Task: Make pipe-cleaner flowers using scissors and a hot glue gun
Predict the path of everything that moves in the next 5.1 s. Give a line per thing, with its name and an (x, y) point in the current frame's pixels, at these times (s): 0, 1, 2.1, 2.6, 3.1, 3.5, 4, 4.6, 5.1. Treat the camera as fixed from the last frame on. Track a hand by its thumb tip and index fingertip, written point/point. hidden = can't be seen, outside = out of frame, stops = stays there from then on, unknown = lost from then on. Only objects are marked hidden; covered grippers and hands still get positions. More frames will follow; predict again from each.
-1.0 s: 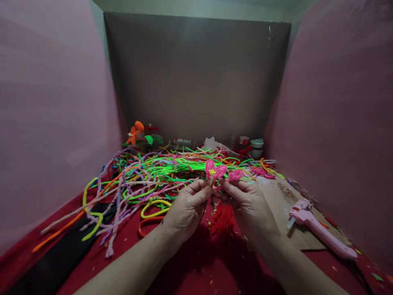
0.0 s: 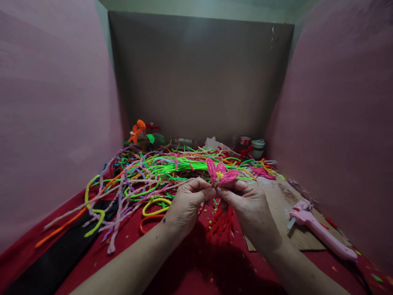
pink pipe-cleaner flower with yellow center: (219, 175) (219, 180) (211, 170) (212, 171) (206, 169) (208, 170) (202, 165) (221, 178) (226, 185)
pink pipe-cleaner petal: (260, 171) (260, 171) (260, 171) (260, 170) (254, 164) (229, 191) (229, 178) (234, 215) (245, 188)
left hand: (217, 192)/(213, 191) (221, 201)/(215, 199) (216, 187)/(213, 190) (216, 189)/(213, 191) (213, 185)/(211, 184) (214, 186)/(211, 185) (211, 182)/(211, 180) (222, 197)/(225, 200) (223, 202)/(223, 210)
right hand: (216, 189)/(216, 191) (219, 195)/(221, 191) (254, 170)/(253, 170) (262, 167)/(263, 167) (258, 165)/(263, 164) (242, 194)/(236, 191) (230, 201)/(230, 200) (227, 202)/(226, 197) (233, 189)/(233, 190)

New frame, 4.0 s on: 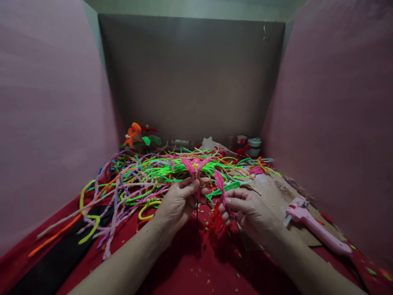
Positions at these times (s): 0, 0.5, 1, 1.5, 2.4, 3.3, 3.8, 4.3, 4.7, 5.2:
pink pipe-cleaner flower with yellow center: (196, 167) (215, 179) (221, 186) (215, 181) (204, 170) (195, 166) stops
pink hot glue gun: (304, 216) (304, 216) (304, 216) (304, 216) (318, 204) (243, 186) (241, 188) (240, 189) stops
pink pipe-cleaner petal: (219, 180) (222, 218) (234, 190) (231, 187) (217, 177) (200, 170) (201, 172) stops
left hand: (205, 183)/(205, 181) (216, 198)/(219, 202) (217, 204)/(218, 211) (215, 197)/(215, 203) (205, 185)/(204, 190) (197, 178)/(197, 183) (200, 180)/(199, 185) (201, 179)/(200, 184) (201, 180)/(200, 185) (201, 180)/(200, 187)
right hand: (225, 202)/(225, 200) (221, 203)/(220, 198) (227, 190)/(228, 190) (233, 190)/(232, 193) (303, 215)/(300, 216) (236, 197)/(235, 202) (236, 199)/(235, 206) (236, 199)/(232, 202) (237, 204)/(236, 210) (236, 202)/(240, 213)

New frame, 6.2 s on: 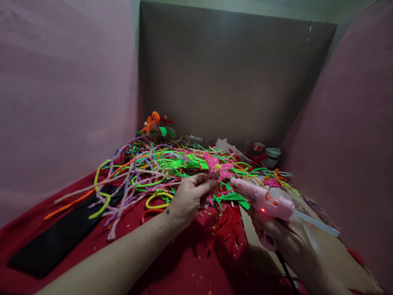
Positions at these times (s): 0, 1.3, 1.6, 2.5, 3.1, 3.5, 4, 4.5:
pink pipe-cleaner flower with yellow center: (216, 166) (216, 168) (217, 166) (225, 172) (228, 176) (231, 179) (231, 182) (234, 194)
pink hot glue gun: (270, 204) (328, 236) (336, 241) stops
pink pipe-cleaner petal: (226, 175) (227, 177) (233, 176) (243, 182) (242, 182) (242, 184) (243, 189) (249, 201)
left hand: (217, 181)/(214, 188) (219, 182)/(217, 185) (222, 183)/(219, 188) (227, 191)/(228, 192) (229, 195)/(230, 196) (231, 200)/(232, 200) (229, 206)/(232, 200) (233, 221)/(237, 207)
right hand: (254, 213)/(261, 228) (329, 243)/(323, 239) (300, 232)/(291, 224) (230, 193)/(230, 196) (229, 191)/(227, 190) (228, 194)/(232, 195) (230, 197)/(233, 197) (232, 209)/(236, 206)

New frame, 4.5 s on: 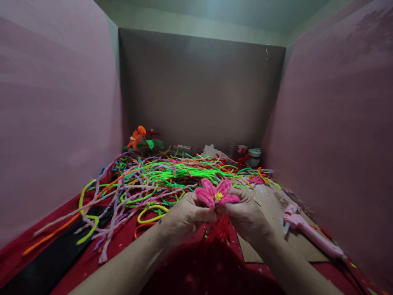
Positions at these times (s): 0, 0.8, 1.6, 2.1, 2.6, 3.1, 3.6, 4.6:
pink pipe-cleaner flower with yellow center: (217, 195) (210, 183) (207, 180) (200, 177) (203, 178) (202, 178) (212, 182) (207, 179)
pink pipe-cleaner petal: (255, 180) (255, 180) (255, 179) (230, 180) (210, 207) (234, 182) (224, 195) (226, 191)
left hand: (219, 219)/(222, 206) (216, 206)/(213, 212) (214, 198)/(205, 202) (212, 194)/(209, 191) (212, 196)/(207, 193) (213, 194)/(211, 191) (218, 202)/(218, 201) (215, 197)/(212, 198)
right hand: (217, 208)/(220, 206) (223, 193)/(219, 187) (259, 176)/(259, 176) (245, 185)/(246, 184) (218, 220)/(214, 217) (225, 196)/(229, 191) (227, 191)/(227, 194) (304, 227)/(303, 224)

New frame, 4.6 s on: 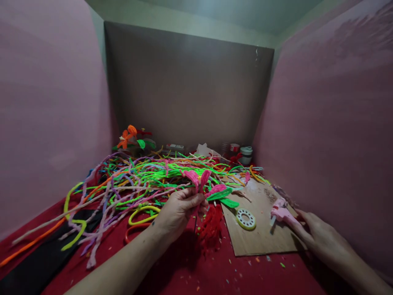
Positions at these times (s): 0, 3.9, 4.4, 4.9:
pink pipe-cleaner flower with yellow center: (198, 179) (179, 167) (180, 166) (184, 169)
pink hot glue gun: (285, 215) (224, 194) (273, 209) (286, 217)
pink pipe-cleaner petal: (217, 189) (193, 171) (195, 171) (201, 172)
left hand: (206, 196)/(203, 197) (187, 179)/(185, 180) (188, 179)/(185, 179) (192, 182)/(189, 181)
right hand: (290, 221)/(290, 218) (219, 205)/(210, 202) (277, 217)/(274, 205) (282, 220)/(275, 210)

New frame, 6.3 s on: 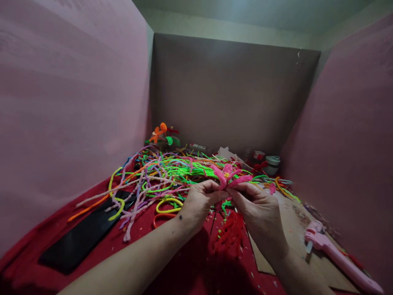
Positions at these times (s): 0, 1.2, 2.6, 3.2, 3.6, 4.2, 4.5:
pink pipe-cleaner flower with yellow center: (227, 175) (234, 191) (236, 188) (237, 192) (238, 188) (242, 189) (236, 185)
pink pipe-cleaner petal: (242, 179) (245, 203) (247, 196) (244, 198) hidden hidden hidden
left hand: (230, 195)/(225, 196) (235, 215)/(231, 211) (238, 216)/(234, 214) (239, 218)/(235, 216) (235, 219)/(236, 214) (238, 204)/(240, 215) (234, 199)/(233, 209)
right hand: (229, 190)/(229, 191) (234, 204)/(233, 208) (245, 198)/(245, 198) (240, 208)/(236, 203) (238, 207)/(233, 198) (241, 203)/(235, 206) (249, 199)/(249, 189)

